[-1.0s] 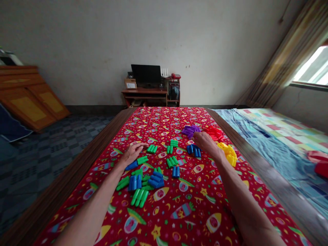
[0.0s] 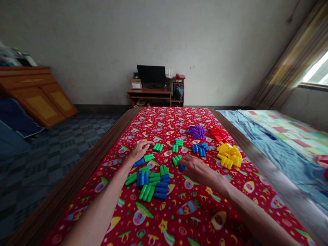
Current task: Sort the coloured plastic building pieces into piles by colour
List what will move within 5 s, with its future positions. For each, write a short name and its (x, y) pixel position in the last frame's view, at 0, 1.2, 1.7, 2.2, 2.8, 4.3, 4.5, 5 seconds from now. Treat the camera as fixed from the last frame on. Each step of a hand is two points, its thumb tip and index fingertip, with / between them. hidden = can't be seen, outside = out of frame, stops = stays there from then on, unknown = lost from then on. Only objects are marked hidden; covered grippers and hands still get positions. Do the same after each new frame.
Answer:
blue building piece: (142, 178) (175, 141) (194, 145) (194, 145) hidden hidden hidden hidden
blue building piece: (139, 162) (139, 162) (139, 162) (165, 154) (193, 145) (195, 145) hidden hidden
blue building piece: (161, 191) (161, 191) (161, 191) (161, 191) (161, 191) (169, 172) (192, 145) (195, 143)
left hand: (150, 145)/(154, 146) (149, 143)/(151, 142) (148, 143)/(151, 143) (138, 137)/(142, 134) (137, 139)/(138, 136) stops
right hand: (184, 170)/(178, 166) (174, 146)/(174, 139) (197, 139)/(194, 143) (135, 169)/(135, 170) (193, 143)/(189, 142) (172, 168)/(167, 168) (194, 143)/(191, 141) (182, 156)/(177, 157)

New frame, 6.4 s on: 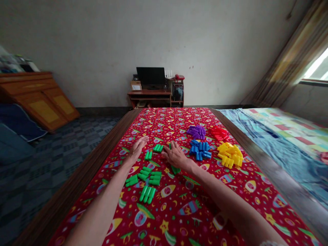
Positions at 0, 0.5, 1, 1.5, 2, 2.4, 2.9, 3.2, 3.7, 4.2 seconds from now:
green building piece: (179, 142) (179, 142) (179, 142) (179, 142) (179, 142) (188, 165) (217, 179) stops
green building piece: (171, 146) (192, 158) (225, 177) (232, 182) (232, 182) (232, 182) (232, 182) (232, 182) (232, 182) hidden
left hand: (145, 140)/(148, 137) (173, 158)/(178, 155) (156, 178)/(160, 164) (169, 161)/(173, 156) (168, 163)/(171, 158) stops
right hand: (162, 153)/(165, 149) (180, 172)/(171, 163) (225, 174)/(221, 168) (189, 197)/(182, 192) (223, 179)/(217, 175) (189, 174)/(184, 171) (218, 182)/(213, 183) (211, 206)/(197, 197) (220, 192)/(211, 188) (203, 176)/(196, 171)

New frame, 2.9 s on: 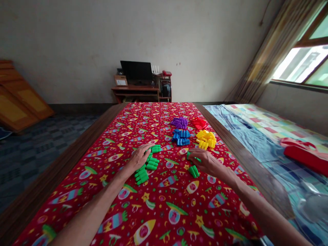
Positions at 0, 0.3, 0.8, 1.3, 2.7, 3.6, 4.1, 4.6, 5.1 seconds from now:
green building piece: (156, 148) (156, 148) (156, 148) (156, 148) (156, 148) (156, 148) (167, 149) (186, 161) hidden
green building piece: (132, 145) (132, 145) (132, 145) (132, 145) (132, 145) (132, 145) (149, 151) (155, 149) hidden
left hand: (150, 150)/(155, 146) (150, 150)/(155, 146) (150, 150)/(155, 146) (150, 150)/(155, 146) (150, 150)/(155, 146) (148, 148)/(150, 138) (149, 149)/(150, 140) (156, 150)/(156, 142) (160, 159)/(163, 151)
right hand: (191, 159)/(188, 161) (186, 179)/(175, 174) (195, 169)/(188, 167) (179, 156)/(175, 153) (201, 155)/(198, 149) (182, 149)/(179, 150) (170, 154)/(163, 149) (181, 164)/(176, 161) (189, 144)/(187, 144)

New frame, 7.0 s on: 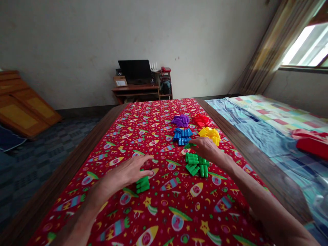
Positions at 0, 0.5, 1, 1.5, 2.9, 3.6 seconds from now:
green building piece: (142, 185) (142, 185) (142, 185) (152, 184) hidden hidden
left hand: (151, 171)/(152, 160) (149, 173)/(152, 168) (174, 166)/(172, 153) (151, 188)/(158, 174) (145, 149)/(148, 148) (137, 147)/(140, 147)
right hand: (193, 148)/(190, 149) (193, 148)/(189, 149) (172, 167)/(168, 162) unknown

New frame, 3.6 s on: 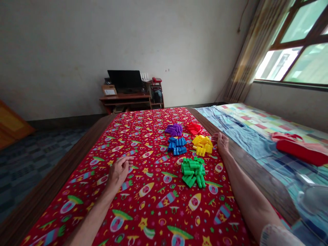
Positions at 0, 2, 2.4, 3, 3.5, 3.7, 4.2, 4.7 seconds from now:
pile of purple pieces: (174, 130) (168, 127) (160, 130) (149, 137) hidden hidden hidden hidden
pile of red pieces: (194, 128) (178, 133) (173, 137) (169, 144) hidden hidden hidden hidden
pile of yellow pieces: (202, 145) (186, 145) (183, 146) (184, 152) (190, 157) (184, 165) hidden hidden
heap of mixed coloured pieces: hidden (178, 145) (168, 146) (163, 155) (167, 158) (164, 158) (150, 167) (137, 165)
left hand: (129, 161)/(132, 161) (203, 171)/(202, 167) (164, 148)/(165, 140) (139, 127)/(143, 126) (153, 160)/(156, 145) (159, 179)/(161, 154) (136, 190)/(134, 165) (169, 178)/(167, 170)
right hand: (218, 131)/(215, 136) (187, 118)/(180, 123) (165, 124)/(160, 131) (148, 127)/(148, 136) (193, 136)/(189, 135) (176, 142)/(171, 140) (166, 128)/(166, 129) (153, 141)/(151, 144)

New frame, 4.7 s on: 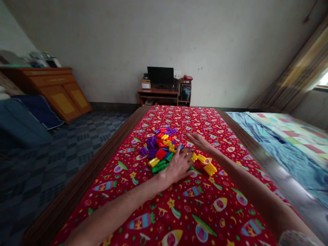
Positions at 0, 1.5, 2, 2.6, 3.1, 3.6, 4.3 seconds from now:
heap of mixed coloured pieces: (168, 152) (152, 161) (154, 156) (150, 155) (151, 158) (155, 159) (165, 154)
left hand: (195, 172)/(193, 164) (145, 130)/(151, 131) (150, 166)/(156, 153) (132, 150)/(133, 142) (138, 135)/(144, 131) (160, 134)/(165, 135) (154, 147)/(155, 140)
right hand: (186, 134)/(181, 137) (155, 135)/(151, 136) (159, 168)/(154, 154) unknown

